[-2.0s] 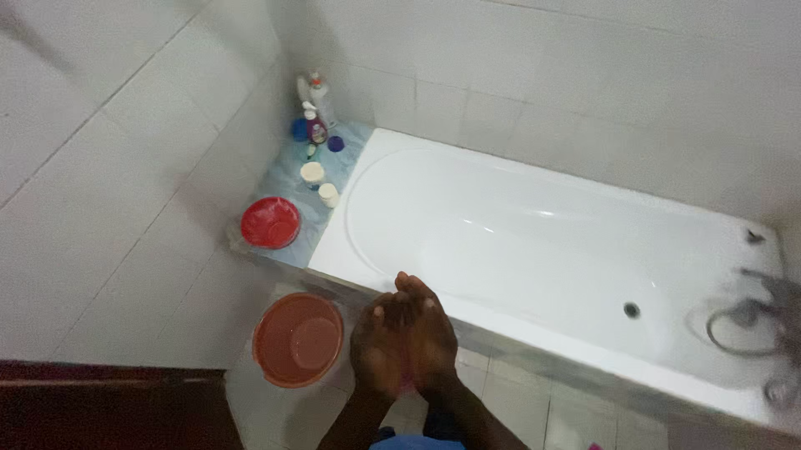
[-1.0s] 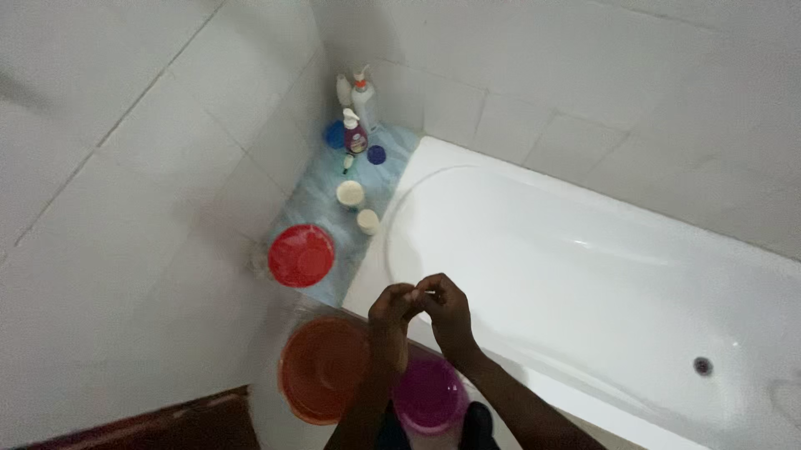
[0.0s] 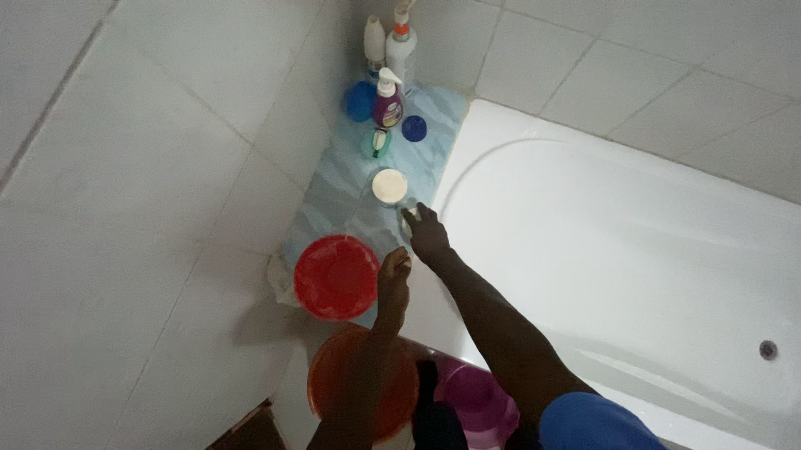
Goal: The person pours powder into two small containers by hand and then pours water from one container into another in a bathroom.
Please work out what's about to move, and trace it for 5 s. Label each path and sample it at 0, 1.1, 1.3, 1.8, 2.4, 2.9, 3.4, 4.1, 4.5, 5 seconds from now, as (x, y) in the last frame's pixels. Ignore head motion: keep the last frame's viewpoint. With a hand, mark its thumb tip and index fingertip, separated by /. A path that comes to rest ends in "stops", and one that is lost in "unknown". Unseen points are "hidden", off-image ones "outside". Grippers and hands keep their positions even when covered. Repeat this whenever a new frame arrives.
small white plastic jar: (409, 228) (487, 313) (506, 321) (527, 344) (653, 390) outside outside outside outside outside
white jar lid: (411, 217) (499, 310) (518, 318) (582, 361) (739, 422) outside outside outside outside outside
left hand: (406, 259)/(403, 250) (471, 291)/(486, 294) (492, 299)/(502, 304) (534, 311)/(546, 322) (659, 354)/(671, 374) outside outside outside outside outside
right hand: (418, 236)/(405, 207) (488, 329)/(513, 309) (513, 345)/(534, 308) (567, 392)/(563, 332) (723, 449)/(734, 391) outside outside outside outside outside

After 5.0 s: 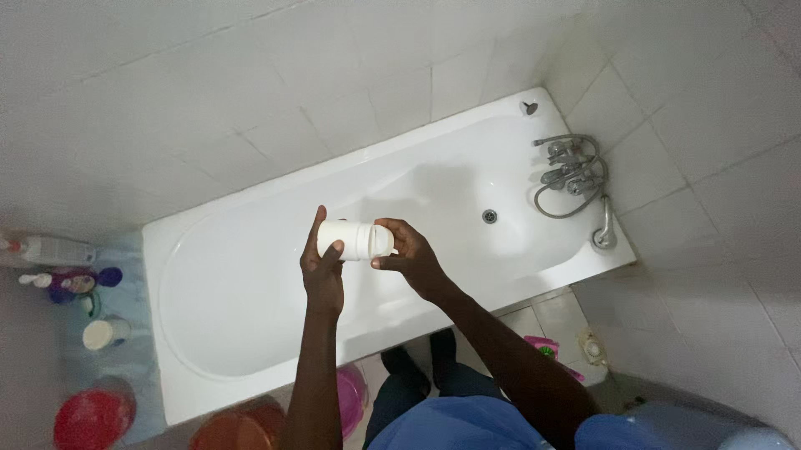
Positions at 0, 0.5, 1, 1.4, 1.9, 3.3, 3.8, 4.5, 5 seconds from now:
small white plastic jar: (347, 240) (318, 235) (283, 254) (294, 243) (346, 221) (446, 194) (439, 187) (412, 199) (396, 208)
white jar lid: (383, 241) (358, 237) (337, 224) (347, 199) (383, 169) (557, 128) (489, 179) (447, 204) (430, 212)
left hand: (342, 242)/(324, 213) (307, 239)/(295, 209) (260, 258)/(274, 238) (273, 246)/(286, 227) (325, 221)/(337, 206) (430, 189)/(436, 177) (421, 182)/(430, 171) (412, 200)/(391, 171) (400, 210)/(372, 181)
right hand: (372, 264)/(377, 225) (345, 257)/(354, 221) (333, 245)/(331, 207) (345, 220)/(338, 180) (379, 187)/(373, 156) (544, 147)/(558, 118) (483, 202)/(482, 163) (435, 225)/(440, 186) (420, 236)/(423, 195)

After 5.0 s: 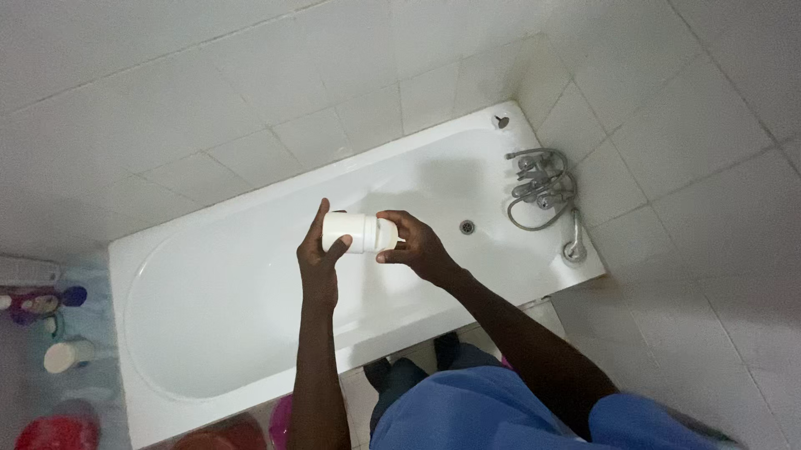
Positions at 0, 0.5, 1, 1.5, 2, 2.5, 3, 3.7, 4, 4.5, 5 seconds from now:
small white plastic jar: (350, 233) (335, 236) (353, 256) (361, 252) (338, 260) (263, 284) (160, 329) (91, 346) (85, 349) (68, 359) (58, 362)
white jar lid: (387, 235) (380, 233) (368, 233) (367, 237) (336, 244) (247, 255) (141, 258) (77, 283) (62, 277) (26, 282) (24, 279)
left hand: (352, 235)/(327, 204) (321, 240)/(313, 216) (329, 258)/(345, 239) (336, 253)/(354, 236) (311, 268)/(331, 248) (234, 294)/(259, 272) (128, 345)/(159, 321) (60, 362)/(90, 341) (54, 367)/(83, 345) (36, 378)/(66, 355) (27, 383)/(56, 357)
right hand: (375, 260)/(381, 217) (381, 257)/(373, 214) (367, 259)/(359, 213) (378, 255)/(351, 223) (346, 262)/(313, 230) (254, 277)/(229, 241) (140, 281)/(124, 245) (79, 304)/(58, 274) (59, 299)/(42, 267) (27, 303)/(8, 272) (28, 299)/(6, 269)

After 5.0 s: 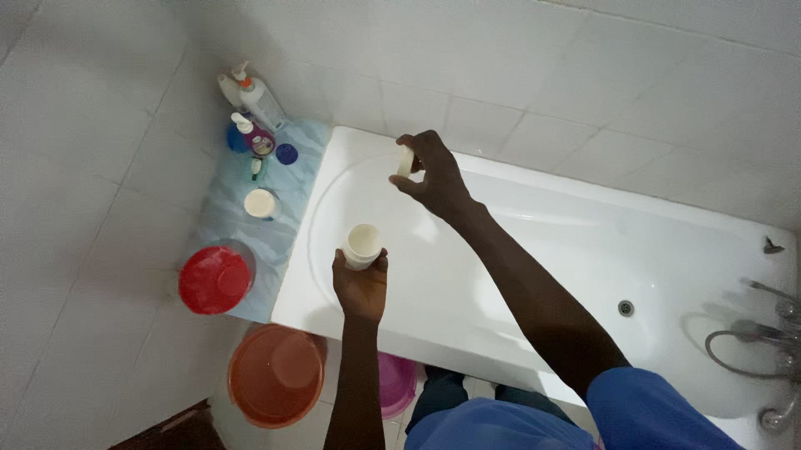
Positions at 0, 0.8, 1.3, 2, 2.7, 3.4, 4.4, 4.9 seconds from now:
small white plastic jar: (363, 246) (367, 242) (343, 266) (378, 271) (516, 272) (646, 305) outside outside
white jar lid: (405, 161) (416, 181) (379, 218) (449, 263) (594, 298) (741, 338) outside outside
left hand: (336, 250)/(359, 239) (341, 245)/(363, 234) (318, 274)/(338, 257) (353, 276)/(374, 264) (492, 265)/(514, 263) (625, 293)/(641, 295) outside outside
right hand: (393, 181)/(400, 144) (403, 199)/(411, 165) (367, 240)/(374, 205) (435, 278)/(440, 249) (577, 311)/(586, 282) (718, 349)/(747, 319) outside outside

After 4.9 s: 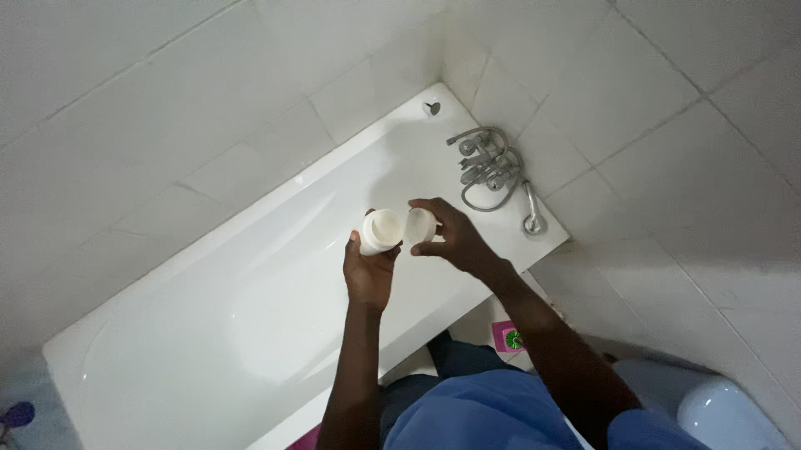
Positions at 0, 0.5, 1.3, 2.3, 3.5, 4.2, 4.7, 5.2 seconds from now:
small white plastic jar: (379, 233) (351, 240) (341, 244) (375, 250) (431, 237) (445, 212) (430, 195) (429, 168)
white jar lid: (421, 226) (392, 236) (380, 241) (424, 228) (508, 211) (546, 182) (550, 137) (551, 95)
left hand: (350, 232)/(372, 214) (344, 238)/(335, 217) (340, 243)/(315, 219) (345, 251)/(374, 238) (403, 233)/(433, 224) (418, 208)/(444, 203) (403, 192)/(429, 188) (404, 163)/(431, 160)
right hand: (409, 255)/(411, 204) (379, 267)/(382, 216) (366, 273)/(370, 221) (408, 252)/(416, 209) (489, 224)/(506, 189) (525, 188)/(550, 160) (529, 139)/(552, 121) (528, 100)/(558, 83)

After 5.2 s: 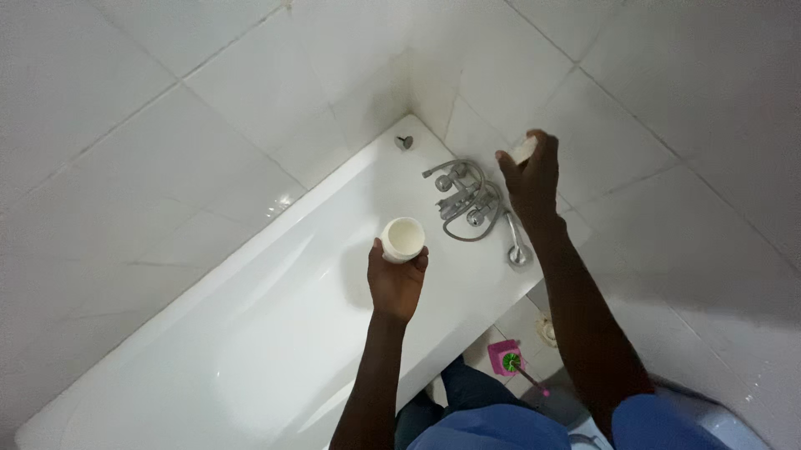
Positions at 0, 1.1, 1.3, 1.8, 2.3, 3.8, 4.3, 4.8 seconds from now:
small white plastic jar: (402, 240) (368, 213) (338, 222) (276, 256) (218, 321) outside outside outside
white jar lid: (523, 150) (383, 52) (335, 69) (235, 113) (121, 215) (230, 386) (209, 421) (244, 377)
left hand: (374, 239)/(403, 230) (339, 217)/(366, 202) (311, 226)/(337, 209) (246, 267)/(273, 242) (184, 337)/(213, 306) outside outside outside/(218, 437)
right hand: (500, 156)/(528, 137) (367, 68)/(383, 34) (317, 83)/(330, 51) (224, 133)/(229, 98) (118, 243)/(110, 202) (221, 402)/(223, 377) outside/(202, 400) (235, 403)/(231, 357)

